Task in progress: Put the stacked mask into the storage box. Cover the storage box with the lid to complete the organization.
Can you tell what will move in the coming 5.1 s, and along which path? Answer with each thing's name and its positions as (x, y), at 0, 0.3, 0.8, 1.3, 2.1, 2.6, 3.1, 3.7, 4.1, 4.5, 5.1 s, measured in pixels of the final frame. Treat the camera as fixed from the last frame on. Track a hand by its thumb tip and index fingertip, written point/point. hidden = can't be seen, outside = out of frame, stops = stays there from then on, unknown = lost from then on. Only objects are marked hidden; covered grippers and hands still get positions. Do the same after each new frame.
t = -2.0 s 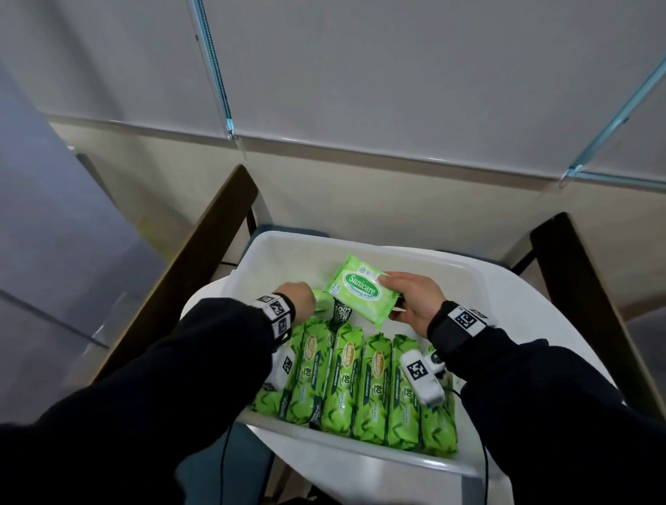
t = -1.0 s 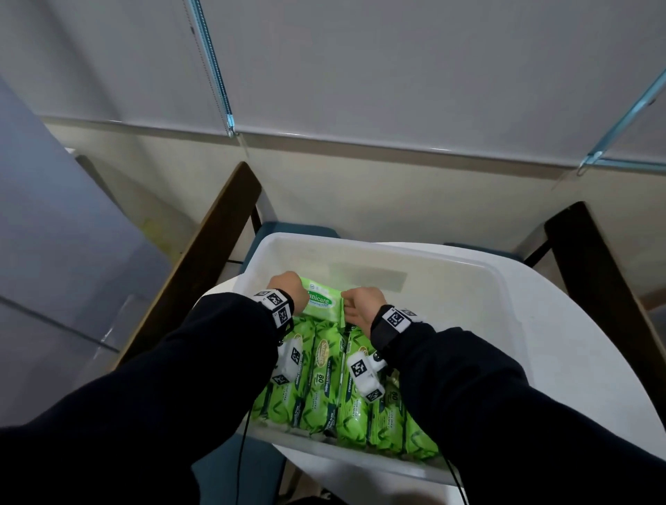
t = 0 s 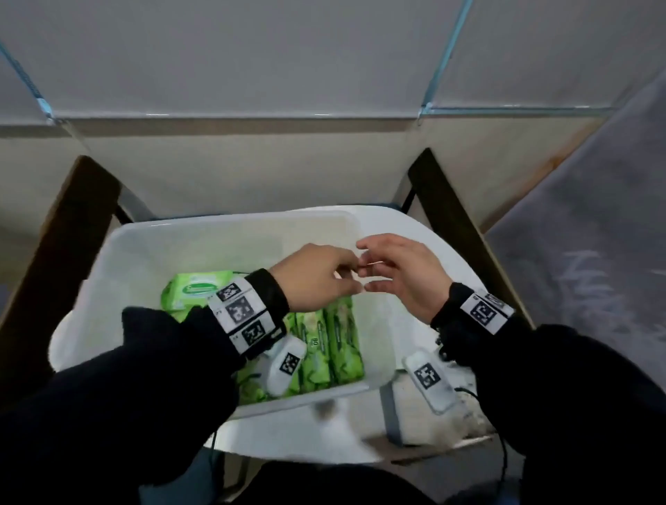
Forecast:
stack of white masks in a dark tray: (437, 406) (437, 406) (431, 397) (446, 256) (300, 273) (300, 273) (287, 273) (291, 274) stops
left hand: (361, 285)/(361, 273) (479, 444)/(468, 352) (452, 454)/(437, 361) (451, 344)/(447, 228) (276, 308)/(275, 245) (274, 310)/(270, 257) (340, 297)/(342, 249) (336, 290)/(346, 255) (339, 301)/(344, 266) (324, 300)/(335, 257) (331, 307)/(333, 277)
right hand: (368, 246)/(358, 248) (464, 345)/(457, 342) (489, 447)/(457, 364) (561, 329)/(495, 203) (322, 257)/(339, 216) (355, 265)/(358, 244) (354, 265)/(357, 241) (355, 267)/(357, 242) (357, 268)/(358, 242) (357, 267)/(357, 242) (352, 262)/(363, 249)

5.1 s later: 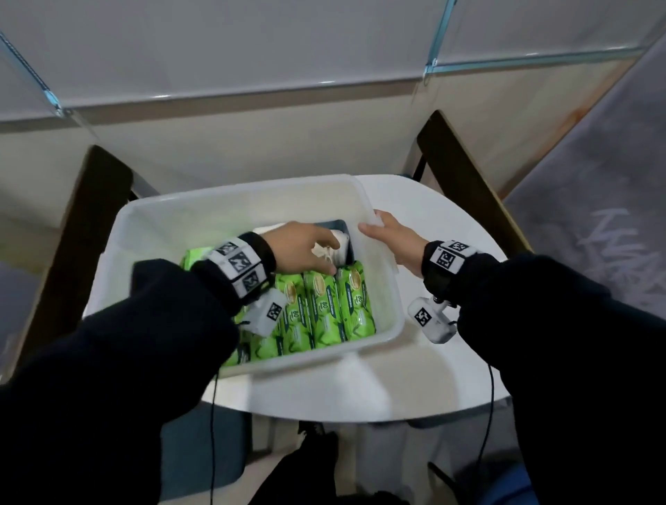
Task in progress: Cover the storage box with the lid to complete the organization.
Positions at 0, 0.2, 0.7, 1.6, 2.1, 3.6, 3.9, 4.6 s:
translucent plastic lid: hidden hidden hidden (297, 341) (296, 325) outside outside (277, 297)
left hand: (336, 269)/(337, 241) (363, 316)/(357, 285) (349, 489)/(346, 495) (306, 380)/(297, 357) (310, 349)/(302, 334) outside unknown
right hand: (354, 223)/(367, 212) (376, 267)/(380, 254) (403, 452)/(401, 453) (334, 407)/(338, 398) (347, 420)/(348, 418) unknown

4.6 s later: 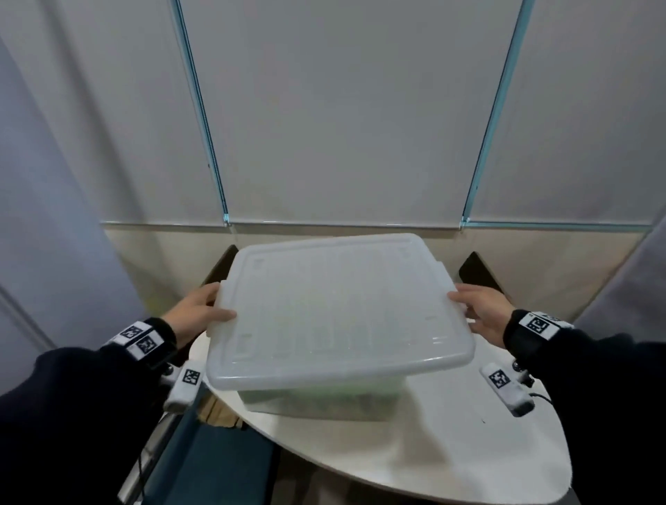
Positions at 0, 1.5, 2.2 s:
translucent plastic lid: (338, 307) (317, 313) (354, 307)
translucent plastic storage box: (323, 364) (315, 343) (350, 340)
left hand: (236, 319)/(238, 295) (238, 305)/(232, 307) (276, 298)/(266, 298)
right hand: (449, 298)/(441, 292) (404, 323)/(415, 319) (434, 311)/(438, 305)

